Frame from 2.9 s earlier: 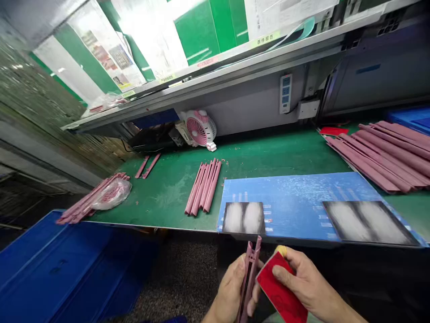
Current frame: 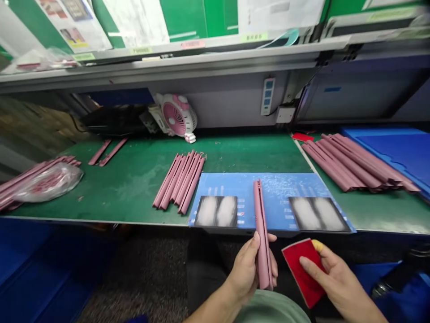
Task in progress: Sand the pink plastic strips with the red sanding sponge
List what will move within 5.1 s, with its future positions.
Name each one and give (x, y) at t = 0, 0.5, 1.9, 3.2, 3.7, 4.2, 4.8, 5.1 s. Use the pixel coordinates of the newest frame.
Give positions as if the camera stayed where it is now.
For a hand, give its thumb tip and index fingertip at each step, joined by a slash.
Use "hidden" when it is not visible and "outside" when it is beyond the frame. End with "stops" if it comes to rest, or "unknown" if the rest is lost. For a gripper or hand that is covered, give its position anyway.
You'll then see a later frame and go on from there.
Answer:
red sanding sponge: (304, 271) (268, 260) (277, 190) (264, 239) (262, 217) (263, 221) (262, 233) (258, 236)
pink plastic strip: (262, 235) (252, 242) (241, 255) (247, 261) (242, 264) (238, 268) (233, 274) (235, 273)
left hand: (255, 232)/(274, 238) (241, 243)/(261, 257) (233, 265)/(246, 279) (238, 257)/(259, 271) (232, 265)/(251, 261) unknown
right hand: (296, 260)/(292, 252) (251, 262)/(267, 270) (267, 181)/(282, 186) (249, 240)/(266, 247) (250, 207)/(265, 210) (249, 217)/(257, 219) (250, 235)/(259, 236) (251, 235)/(258, 234)

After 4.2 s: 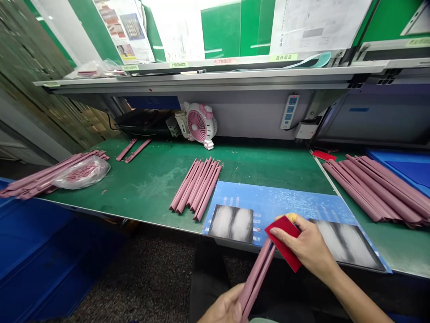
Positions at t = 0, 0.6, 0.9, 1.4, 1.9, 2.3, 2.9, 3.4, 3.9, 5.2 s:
red sanding sponge: (285, 240) (285, 255) (280, 256) (274, 269) (280, 258) (289, 271) (271, 285) (272, 283) (285, 277) (280, 277)
pink plastic strip: (255, 289) (250, 295) (252, 294) (249, 297) (249, 295) (245, 293) (247, 286) (248, 280) (248, 304) (238, 305)
right hand: (271, 233)/(278, 237) (272, 254)/(281, 256) (272, 255)/(280, 254) (266, 260)/(272, 259) (271, 256)/(278, 255) (277, 259)/(285, 260) (261, 266)/(269, 277) (269, 261)/(269, 268) (283, 267)/(276, 252) (273, 265)/(278, 269)

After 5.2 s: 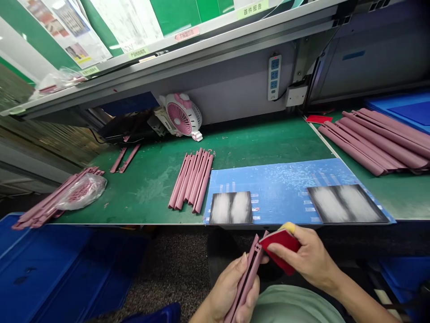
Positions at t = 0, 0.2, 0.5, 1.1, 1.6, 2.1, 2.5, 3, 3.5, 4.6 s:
red sanding sponge: (280, 249) (288, 236) (279, 246) (279, 245) (279, 248) (277, 247) (288, 241) (280, 236) (290, 225) (278, 249)
pink plastic strip: (245, 281) (248, 280) (250, 285) (250, 279) (251, 284) (250, 285) (247, 284) (252, 277) (250, 274) (254, 265)
left hand: (245, 253)/(265, 259) (245, 254)/(267, 262) (249, 257)/(272, 270) (247, 256)/(272, 267) (249, 261)/(271, 271) (249, 262)/(271, 271) (247, 258)/(270, 270) (254, 258)/(267, 260) (258, 280)/(263, 263) (259, 274)/(256, 253)
right hand: (272, 240)/(278, 242) (275, 230)/(287, 238) (269, 245)/(269, 242) (274, 245)/(267, 235) (271, 248)/(269, 242) (270, 248)/(269, 242) (285, 242)/(284, 219) (274, 235)/(280, 221) (282, 227)/(282, 214) (269, 236)/(273, 230)

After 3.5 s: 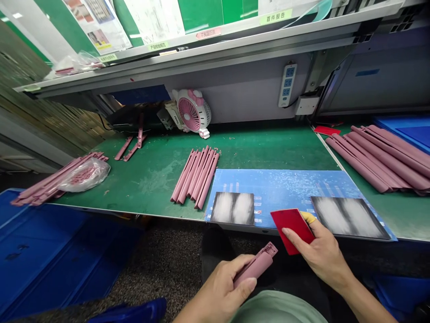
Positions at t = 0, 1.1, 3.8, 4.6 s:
red sanding sponge: (292, 230) (279, 251) (326, 268) (284, 296)
pink plastic strip: (249, 273) (251, 266) (213, 181) (213, 181)
pink plastic strip: hidden hidden (272, 237) (268, 245)
left hand: (258, 279)/(262, 264) (256, 275)/(255, 254) (262, 235)/(282, 237) (255, 248)/(273, 268)
right hand: (284, 231)/(284, 218) (271, 238)/(274, 233) (313, 258)/(308, 245) (264, 260)/(280, 272)

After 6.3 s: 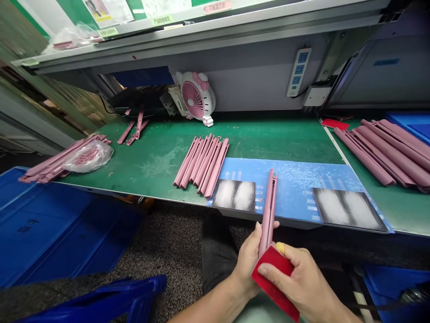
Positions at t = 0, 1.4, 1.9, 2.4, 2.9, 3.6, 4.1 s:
red sanding sponge: (276, 281) (282, 205) (272, 227) (292, 224) (272, 241) (281, 244) hidden
pink plastic strip: (267, 220) (255, 241) (249, 254) (249, 248) (249, 246) (257, 258) hidden
left hand: (257, 223)/(275, 228) (252, 255)/(261, 248) (259, 258)/(256, 246) (257, 257)/(257, 245) (263, 262)/(255, 246) (260, 275)/(260, 267) unknown
right hand: (266, 256)/(280, 267) (269, 200)/(276, 204) (270, 222)/(284, 230) (275, 222)/(286, 227) (267, 229)/(269, 232) (271, 237)/(268, 234) unknown

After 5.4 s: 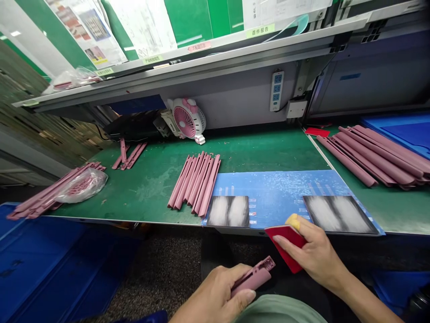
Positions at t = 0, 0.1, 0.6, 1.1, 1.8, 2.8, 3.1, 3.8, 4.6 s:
red sanding sponge: (287, 246) (275, 258) (275, 260) (274, 259) (267, 267) (267, 266) (265, 257) (270, 240) (360, 180)
pink plastic strip: (247, 281) (247, 280) (247, 271) (246, 275) (234, 266) (233, 269) (232, 269) (245, 280) (213, 193)
left hand: (257, 294)/(255, 294) (257, 292)/(256, 293) (258, 285)/(256, 264) (253, 285)/(250, 263) (233, 268)/(244, 258) (228, 249)/(248, 267) (227, 249)/(245, 277) (247, 289)/(256, 277) (228, 166)/(223, 161)
right hand: (272, 243)/(273, 245) (270, 246)/(270, 247) (268, 242)/(270, 242) (265, 241)/(266, 243) (262, 244)/(260, 252) (263, 243)/(259, 253) (261, 237)/(261, 240) (289, 241)/(268, 240) (355, 174)/(362, 176)

